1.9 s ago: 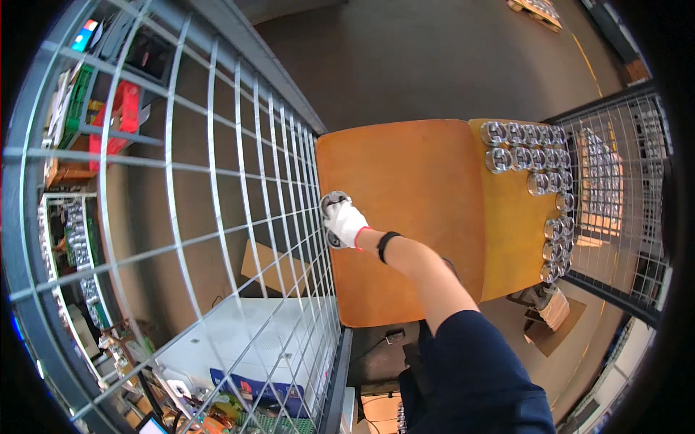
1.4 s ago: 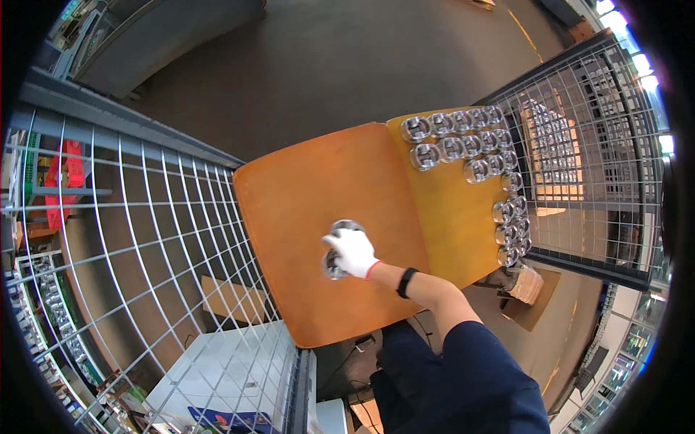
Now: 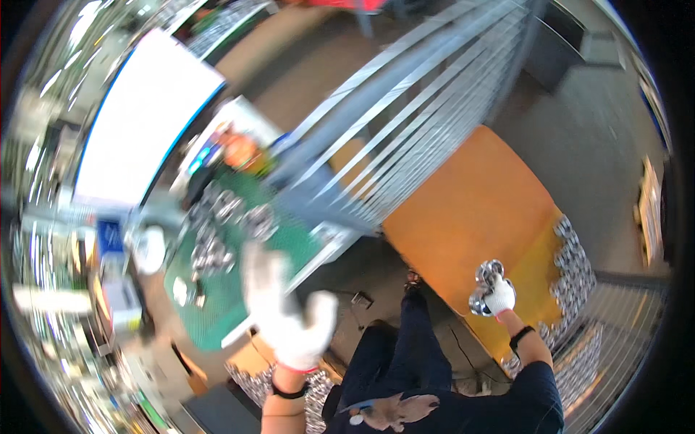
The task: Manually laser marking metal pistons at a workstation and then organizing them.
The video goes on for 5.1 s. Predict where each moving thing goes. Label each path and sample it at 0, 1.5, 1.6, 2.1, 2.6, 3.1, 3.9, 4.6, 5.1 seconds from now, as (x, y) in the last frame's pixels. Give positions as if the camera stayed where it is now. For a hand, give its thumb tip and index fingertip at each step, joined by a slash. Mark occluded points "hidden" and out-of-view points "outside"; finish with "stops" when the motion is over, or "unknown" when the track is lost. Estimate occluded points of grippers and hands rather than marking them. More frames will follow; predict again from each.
metal piston: hidden (185, 298) (185, 298) (185, 298) (185, 298) (195, 337) (216, 389) (222, 366) (225, 363)
metal piston: hidden (260, 284) (281, 296) (153, 382) (167, 365) (204, 332) (185, 296) (178, 303) (178, 303)
left hand: (317, 292)/(281, 253) (252, 321)/(256, 313) (234, 347)/(238, 338) (165, 376)/(169, 356) (176, 346)/(188, 338) (192, 291)/(194, 285) (224, 388)/(226, 382) (224, 364)/(228, 354) (227, 363)/(229, 352)
right hand: (486, 286)/(488, 279) (282, 272)/(265, 270) (297, 279)/(284, 274) (183, 383)/(175, 390) (190, 372)/(167, 358) (218, 312)/(219, 316) (205, 299)/(190, 287) (229, 329)/(219, 316) (240, 346)/(243, 338)

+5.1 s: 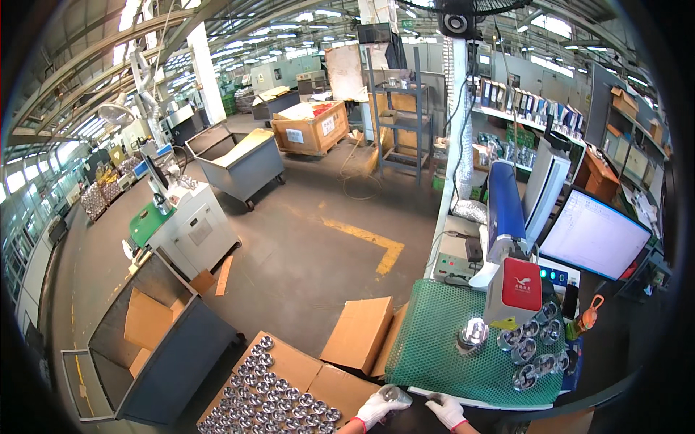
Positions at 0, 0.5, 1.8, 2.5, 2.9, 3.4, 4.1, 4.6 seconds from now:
metal piston: (395, 398) (419, 381) (444, 302) stops
metal piston: (472, 334) (472, 334) (472, 334) (472, 334) (472, 334) (445, 349) (405, 367) (336, 430)
metal piston: (526, 376) (526, 376) (526, 376) (483, 396) (407, 376) (474, 405) (468, 358) (463, 332)
left hand: (404, 403)/(390, 388) (431, 390)/(400, 365) (391, 385)/(388, 380) (395, 401)/(388, 386) (423, 399)/(394, 361) (468, 402)/(461, 380) (418, 375)/(401, 355) (343, 428)/(333, 414)
right hand: (427, 403)/(429, 398) (430, 398)/(420, 382) (427, 400)/(427, 392) (474, 393)/(475, 393) (434, 357)/(410, 359) (469, 401)/(460, 394) (485, 334)/(471, 331) (451, 342)/(459, 324)

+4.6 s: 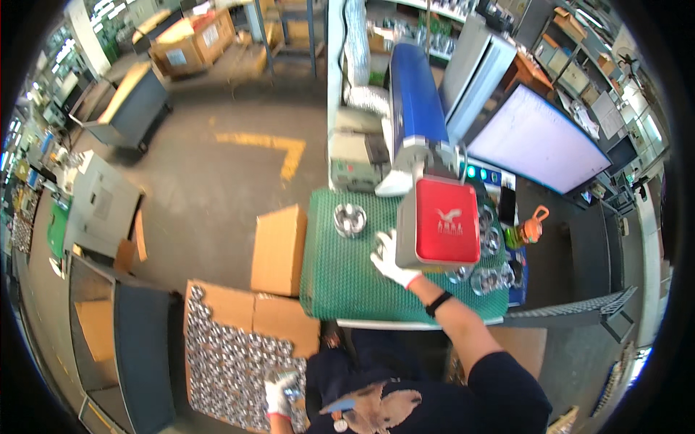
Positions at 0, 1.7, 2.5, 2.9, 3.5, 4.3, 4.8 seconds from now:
metal piston: (287, 383) (335, 249) stops
metal piston: (384, 248) (390, 259) (390, 259) (390, 259) (390, 259) (327, 307) (287, 376)
metal piston: (459, 272) (459, 272) (459, 274) (382, 332) (393, 322) (387, 272) (384, 250)
left hand: (293, 378)/(279, 363) (283, 340)/(298, 335) (334, 322)/(338, 319) (320, 356)/(310, 338) (381, 343)/(401, 327) (338, 315)/(315, 287) (290, 373)/(280, 361)
right hand: (374, 260)/(377, 237) (341, 251)/(344, 249) (448, 283)/(451, 278) (382, 318)/(376, 322) (405, 307)/(384, 311) (406, 243)/(386, 239) (373, 263)/(372, 239)

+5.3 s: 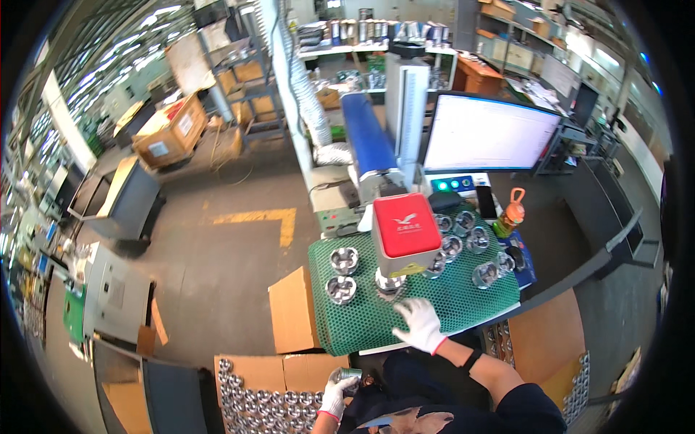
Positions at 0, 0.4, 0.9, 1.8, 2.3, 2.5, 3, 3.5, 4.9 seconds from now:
metal piston: (347, 379) (365, 383) (353, 336) (348, 325) (346, 319) stops
metal piston: (390, 282) (390, 282) (390, 282) (390, 282) (390, 282) (390, 282) (375, 293) (359, 305) (376, 370)
metal piston: (485, 276) (485, 276) (485, 276) (483, 279) (372, 355) (344, 349) (445, 331) hidden (391, 284)
left hand: (353, 380)/(341, 369) (364, 377)/(367, 373) (314, 356)/(341, 359) (353, 351)/(360, 354) (365, 378)/(345, 355) (370, 362)/(317, 341) (409, 309)/(404, 295) (371, 314)/(348, 292) (384, 359)/(383, 358)
right hand: (396, 328)/(398, 307) (396, 372)/(395, 350) (360, 333)/(357, 326) (478, 292)/(478, 287) (382, 336)/(369, 340) (360, 324)/(338, 331) (457, 316)/(440, 324) (409, 271)/(393, 272) (409, 338)/(406, 317)

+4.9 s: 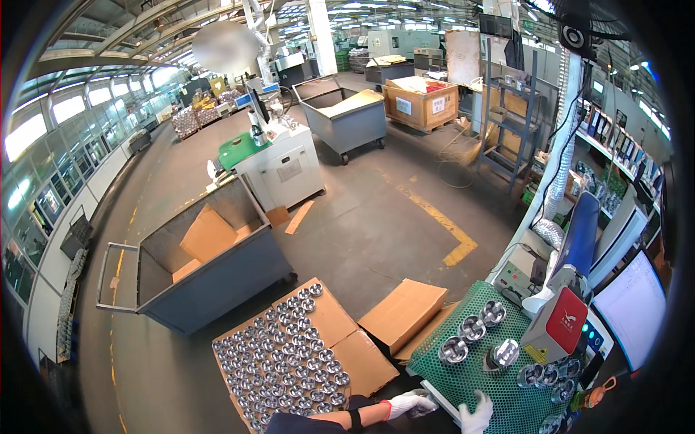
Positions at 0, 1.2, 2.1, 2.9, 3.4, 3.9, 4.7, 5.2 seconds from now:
metal piston: (421, 403) (471, 374) stops
metal piston: (504, 354) (504, 354) (504, 354) (485, 352) (471, 351) (354, 383) (433, 376) (416, 383)
metal piston: (530, 375) (530, 375) (457, 402) (497, 425) (499, 384) (498, 347) (504, 355) (504, 355)
left hand: (435, 401)/(434, 400) (403, 377)/(401, 384) (418, 416)/(420, 390) (497, 381)/(504, 367) (471, 365)/(471, 336) (363, 390)/(356, 374) (441, 390)/(435, 359) (417, 409)/(412, 364)
right hand: (462, 406)/(479, 391) (483, 387)/(487, 388) (470, 400)/(463, 395) (512, 424)/(500, 416) (513, 366)/(506, 355) (481, 355)/(497, 334) (457, 389)/(444, 384) (451, 374)/(424, 372)

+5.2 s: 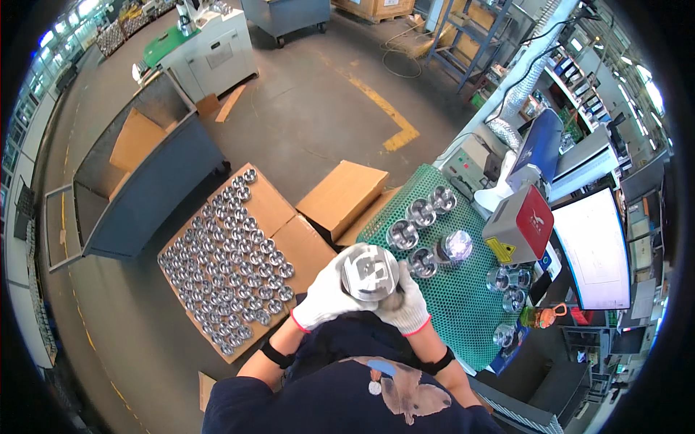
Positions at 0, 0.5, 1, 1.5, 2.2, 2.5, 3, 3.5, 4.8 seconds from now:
metal piston: (442, 200) (442, 200) (442, 200) (442, 200) (438, 205) (435, 207) (273, 314) (276, 322) (298, 253)
metal piston: (421, 214) (421, 214) (421, 214) (421, 214) (415, 229) (420, 233) (302, 321) (297, 324) (308, 264)
metal piston: (403, 234) (403, 234) (403, 234) (404, 239) (423, 290) (434, 292) (344, 291) (288, 262) (247, 190)
metal piston: (422, 263) (422, 263) (422, 263) (425, 269) (452, 301) (464, 303) (380, 273) (309, 252) (257, 199)
metal piston: (369, 272) (364, 281) (394, 272) (388, 270) (423, 324) (435, 327) (377, 313) (309, 276) (268, 211)
left hand: (375, 305)/(361, 249) (350, 307)/(356, 273) (382, 259)/(398, 265) (377, 254)/(392, 265) (433, 223)/(442, 212) (431, 221)/(436, 219) (301, 317)/(297, 314) (298, 326)/(296, 321) (307, 262)/(307, 260)
right hand: (406, 262)/(376, 259) (371, 278)/(362, 268) (384, 285)/(390, 270) (396, 265)/(408, 244) (431, 310)/(425, 301) (445, 318)/(438, 302) (375, 300)/(358, 293) (301, 266)/(295, 261) (263, 192)/(254, 182)

